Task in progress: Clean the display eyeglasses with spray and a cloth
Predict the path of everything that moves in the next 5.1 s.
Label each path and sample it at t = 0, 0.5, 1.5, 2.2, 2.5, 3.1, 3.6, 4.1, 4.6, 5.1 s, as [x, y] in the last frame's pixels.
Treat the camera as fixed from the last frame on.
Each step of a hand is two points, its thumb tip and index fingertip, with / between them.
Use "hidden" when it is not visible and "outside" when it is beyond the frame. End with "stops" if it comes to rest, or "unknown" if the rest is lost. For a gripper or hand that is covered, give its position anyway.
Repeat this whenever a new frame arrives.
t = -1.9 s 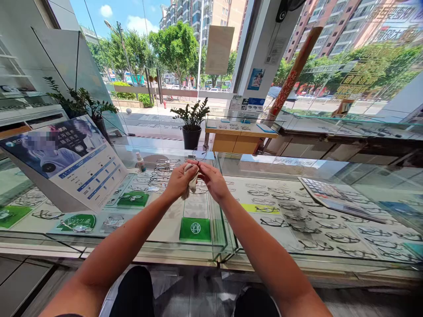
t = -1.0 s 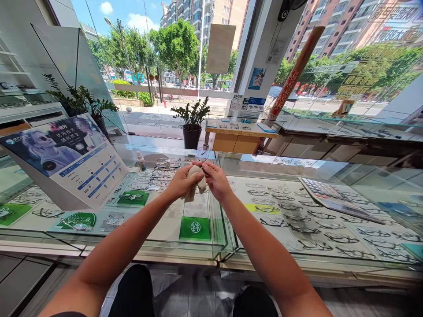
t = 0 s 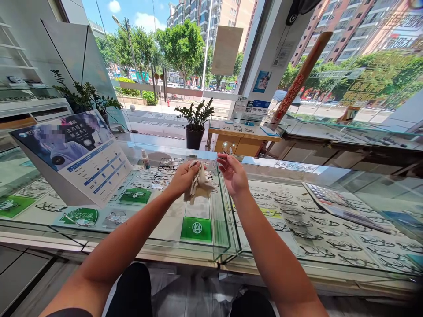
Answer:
beige cleaning cloth: [199, 182] [196, 209] [199, 216] stops
dark-rimmed eyeglasses: [226, 155] [222, 154] [207, 164] [203, 159] stops
left hand: [204, 162]/[204, 172] [217, 189]/[218, 197] [206, 172]/[202, 151] [198, 164]/[184, 149] [197, 162]/[182, 149] [196, 161]/[184, 149] stops
right hand: [227, 156]/[223, 156] [226, 156]/[222, 158] [213, 169]/[213, 177] [218, 167]/[222, 152] [210, 168]/[219, 155] [213, 166]/[220, 154] stops

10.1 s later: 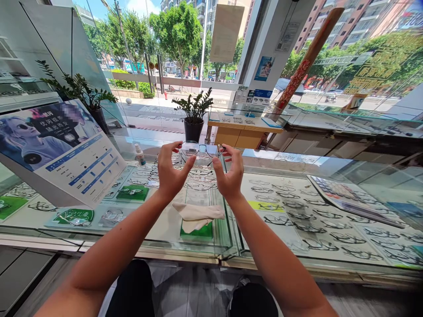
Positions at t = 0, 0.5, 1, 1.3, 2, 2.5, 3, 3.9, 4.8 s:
dark-rimmed eyeglasses: [202, 151] [199, 148] [198, 149] [197, 149] [200, 149] [200, 150] [201, 151] [199, 156] [201, 166]
left hand: [194, 156]/[182, 143] [194, 156]/[180, 137] [194, 156]/[181, 139] [193, 155]/[178, 139] [194, 157]/[180, 140] [195, 157]/[181, 141] [196, 157]/[183, 141] [193, 157]/[182, 140] [198, 166]/[193, 142]
right hand: [215, 158]/[220, 146] [212, 161]/[222, 143] [211, 162]/[224, 143] [217, 158]/[221, 141] [224, 151]/[218, 144] [224, 150]/[217, 145] [224, 151]/[218, 147] [215, 159]/[212, 153] [203, 165]/[203, 166]

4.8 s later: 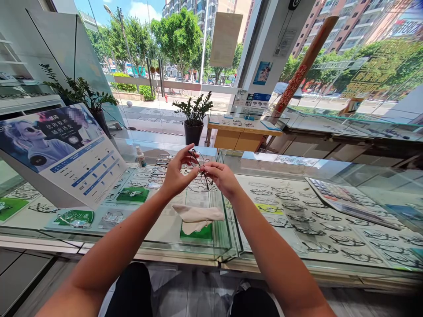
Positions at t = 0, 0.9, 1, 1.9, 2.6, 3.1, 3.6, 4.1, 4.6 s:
dark-rimmed eyeglasses: [201, 168] [196, 158] [195, 157] [200, 159] [200, 161] hidden hidden hidden hidden
left hand: [198, 168]/[193, 145] [193, 160]/[192, 162] [190, 160]/[190, 161] [198, 157]/[196, 158] [197, 164]/[195, 163] [199, 157]/[196, 158] [199, 152]/[193, 159] [197, 164]/[196, 168] [198, 164]/[198, 166]
right hand: [203, 167]/[202, 168] [214, 161]/[219, 169] [222, 158]/[233, 169] [231, 158]/[239, 168] [230, 158]/[239, 168] [234, 158]/[241, 169] [235, 157]/[241, 170] [233, 156]/[238, 170] [230, 152]/[235, 170]

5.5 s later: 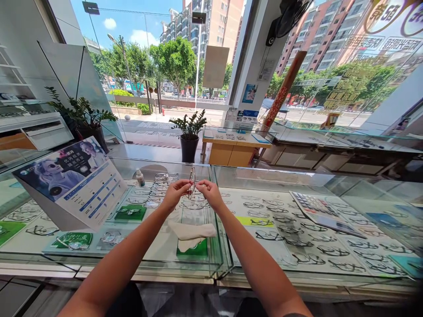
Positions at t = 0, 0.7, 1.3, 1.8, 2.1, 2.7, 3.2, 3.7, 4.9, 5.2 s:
thin metal-rimmed eyeglasses: [192, 182] [193, 182] [196, 182] [197, 183] [197, 181] [190, 184] [193, 180] [196, 181] [201, 179] [201, 178]
left hand: [192, 184]/[192, 183] [193, 184]/[192, 184] [195, 187]/[193, 189] [196, 188]/[195, 189] [195, 187]/[193, 188] [182, 176]/[181, 177] [192, 185]/[191, 187] [163, 169]/[161, 171] [149, 175]/[141, 173] [155, 167]/[152, 171]
right hand: [195, 185]/[197, 188] [195, 186]/[198, 189] [216, 175]/[216, 176] [198, 184]/[199, 181] [201, 185]/[199, 183] [197, 187]/[198, 189] [188, 192]/[186, 186] [192, 189]/[189, 183] [196, 186]/[193, 181] [197, 185]/[194, 181]

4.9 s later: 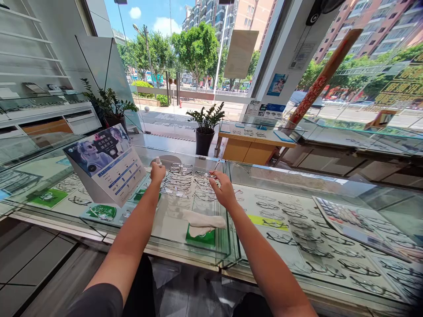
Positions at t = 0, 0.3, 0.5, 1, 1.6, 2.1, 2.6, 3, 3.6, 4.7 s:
thin metal-rimmed eyeglasses: [215, 172] [216, 171] [215, 172] [206, 183] [203, 189] [204, 189] [210, 184] [210, 183] [214, 182] [230, 172]
small spray bottle: [159, 166] [163, 161] [179, 167] [191, 174] [194, 177] [194, 177] [203, 182] [200, 182] [157, 161] [161, 165]
left hand: [165, 164]/[159, 161] [172, 156]/[168, 160] [174, 152]/[180, 168] [196, 165]/[191, 180] [200, 169]/[191, 184] [200, 170]/[192, 185] [208, 180]/[195, 192] [205, 177]/[194, 189] [162, 164]/[158, 160] [215, 228]/[214, 222]
right hand: [210, 178]/[208, 173] [211, 178]/[208, 173] [212, 177]/[209, 175] [211, 181]/[206, 185] [206, 185]/[201, 190] [206, 184]/[202, 189] [215, 175]/[209, 179] [215, 175]/[209, 178] [220, 173]/[214, 176] [233, 168]/[229, 170]

